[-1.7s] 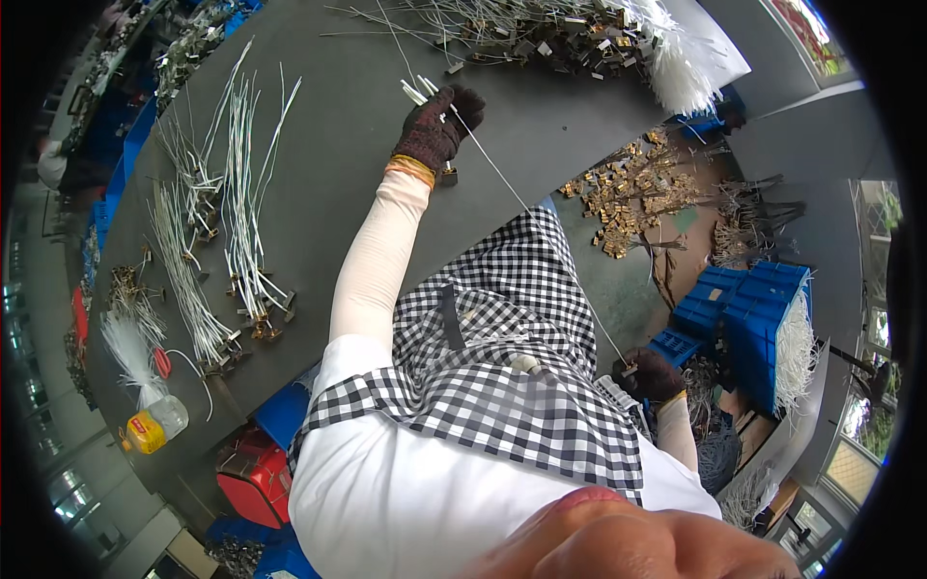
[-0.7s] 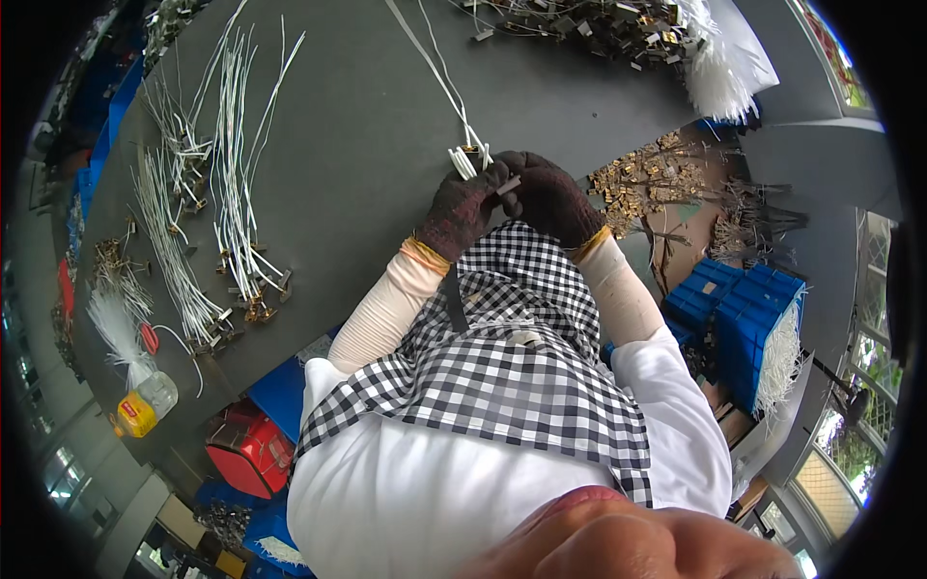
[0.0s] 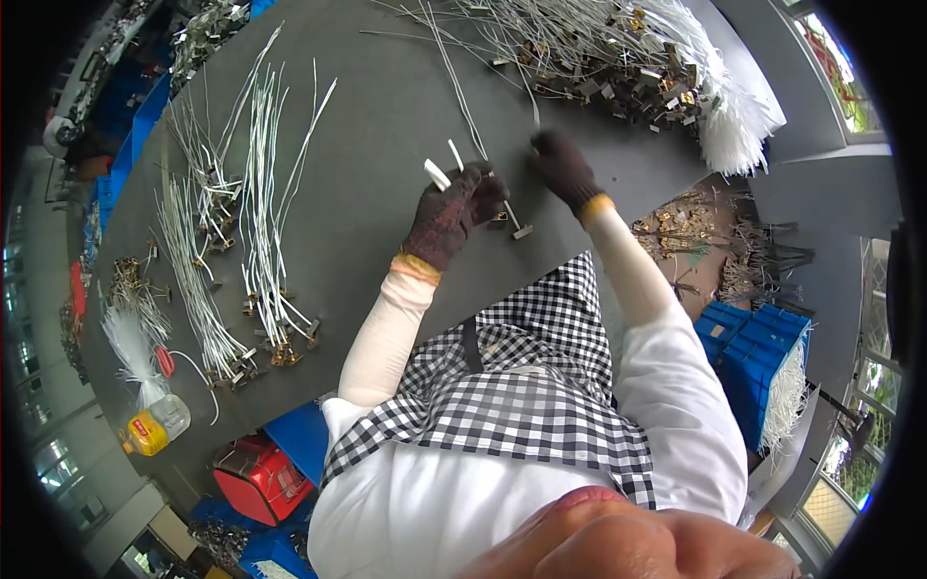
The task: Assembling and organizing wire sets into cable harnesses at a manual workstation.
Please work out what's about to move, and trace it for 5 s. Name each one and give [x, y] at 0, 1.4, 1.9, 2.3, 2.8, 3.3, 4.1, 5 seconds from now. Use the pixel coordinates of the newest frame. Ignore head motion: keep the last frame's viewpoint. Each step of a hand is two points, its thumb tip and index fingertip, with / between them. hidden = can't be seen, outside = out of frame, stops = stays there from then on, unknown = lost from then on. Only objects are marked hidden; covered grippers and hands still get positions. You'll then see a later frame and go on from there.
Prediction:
bunch of short white sleeves: [439, 174] [536, 229] [493, 200] [432, 171] [462, 160] [468, 120] [521, 200] [503, 186]
white wire with metal terminal: [529, 90] [487, 155] [511, 173] [466, 111] stops
white wire with metal terminal: hidden hidden hidden hidden [548, 108] [576, 261] [558, 215] [546, 194]
left hand: [473, 170]/[489, 170] [562, 244]/[575, 241] [528, 211]/[543, 207] [464, 179]/[469, 177] [480, 171]/[493, 169] [487, 126]/[500, 123] [543, 211]/[562, 209] [529, 198]/[536, 185]
right hand: [531, 154]/[537, 141] [574, 297]/[564, 280] [544, 270]/[538, 258] [549, 183]/[558, 163] [593, 168]/[592, 161] [609, 370]/[604, 365] [578, 301]/[569, 294] [545, 265]/[543, 257]

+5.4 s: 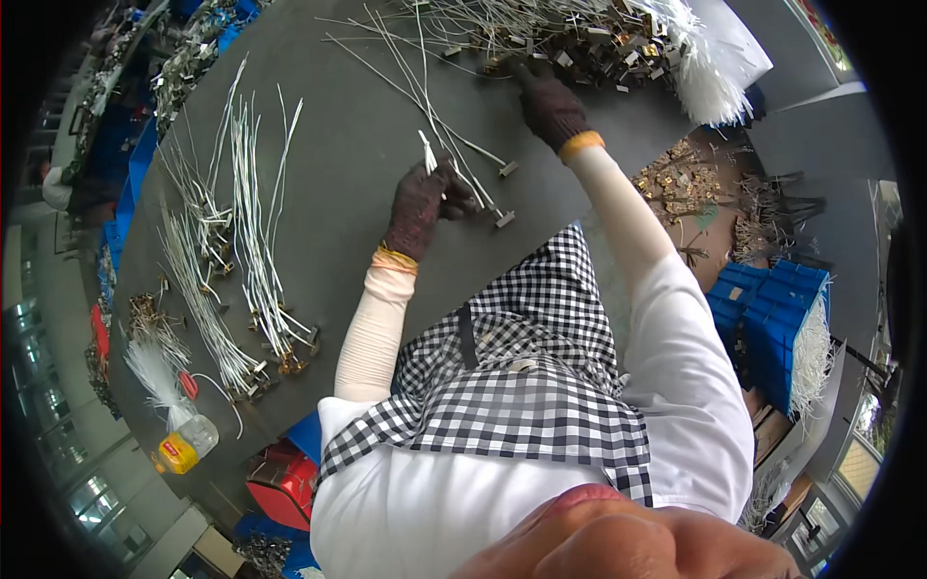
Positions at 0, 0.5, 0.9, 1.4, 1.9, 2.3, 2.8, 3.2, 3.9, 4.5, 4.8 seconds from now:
bunch of short white sleeves: [429, 155] [455, 141] [411, 91] [410, 89] [516, 226] [464, 190] [430, 157] [449, 148] [484, 141] [398, 84] [345, 104]
white wire with metal terminal: hidden [509, 145] [557, 250] [562, 254] [476, 145] [454, 143] [425, 92] stops
white wire with metal terminal: hidden hidden hidden hidden hidden hidden hidden hidden [565, 120] [536, 238] [521, 250]
left hand: [447, 166]/[457, 161] [477, 146]/[488, 143] [429, 92]/[441, 84] [429, 96]/[443, 87] [527, 246]/[539, 224] [484, 200]/[504, 189] [453, 166]/[458, 162] [465, 162]/[474, 163] [513, 158]/[520, 158] [418, 92]/[426, 82] [366, 95]/[377, 83]
right hand: [525, 94]/[518, 72] [601, 240]/[598, 237] [634, 365]/[629, 366] [630, 358]/[624, 361] [539, 260]/[536, 225] [525, 245]/[522, 223] [536, 110]/[545, 88] [529, 83]/[520, 61] [606, 222]/[606, 208] [612, 358]/[610, 339] [619, 367]/[616, 356]

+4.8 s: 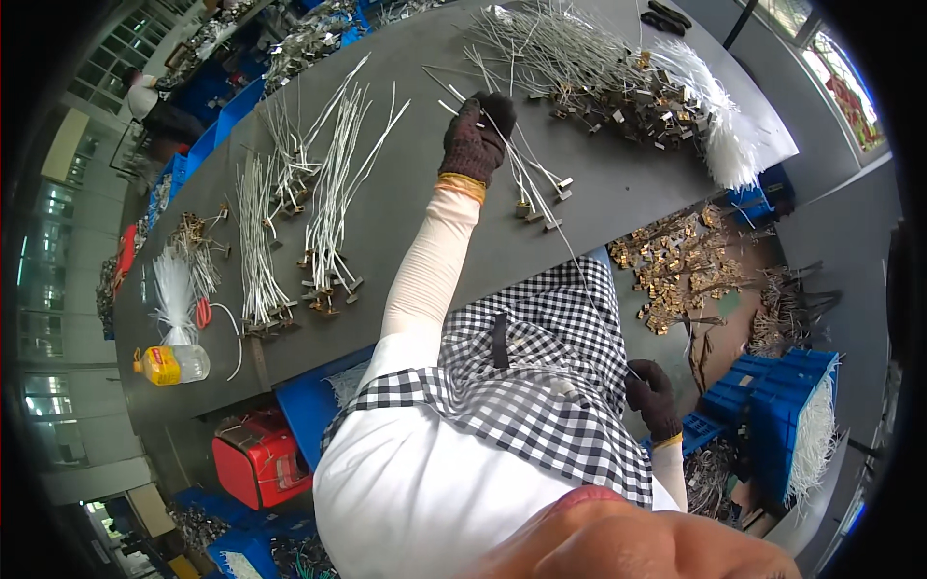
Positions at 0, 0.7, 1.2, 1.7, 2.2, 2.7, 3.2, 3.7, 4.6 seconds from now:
bunch of short white sleeves: [453, 103] [455, 105] [482, 117] [517, 199] [490, 170] [507, 159] [521, 136] [454, 115] [555, 230]
white wire with metal terminal: [563, 236] [570, 241] [570, 247] [535, 141] [536, 123] hidden hidden hidden hidden
white wire with metal terminal: hidden hidden hidden hidden hidden [594, 142] [585, 244] [561, 249] [523, 160]
left hand: [471, 101]/[481, 95] [471, 103]/[482, 99] [495, 129]/[508, 127] [550, 218]/[563, 209] [507, 179]/[517, 182] [516, 171]/[530, 176] [547, 149]/[549, 147] [466, 112]/[478, 108] [565, 246]/[576, 245]
right hand: [631, 380]/[630, 370] [640, 385]/[638, 377] [631, 358]/[625, 348] [568, 254]/[555, 247] [579, 170]/[585, 165] [616, 205]/[619, 201] [633, 387]/[628, 378] [629, 392]/[622, 386] [567, 266]/[569, 230]

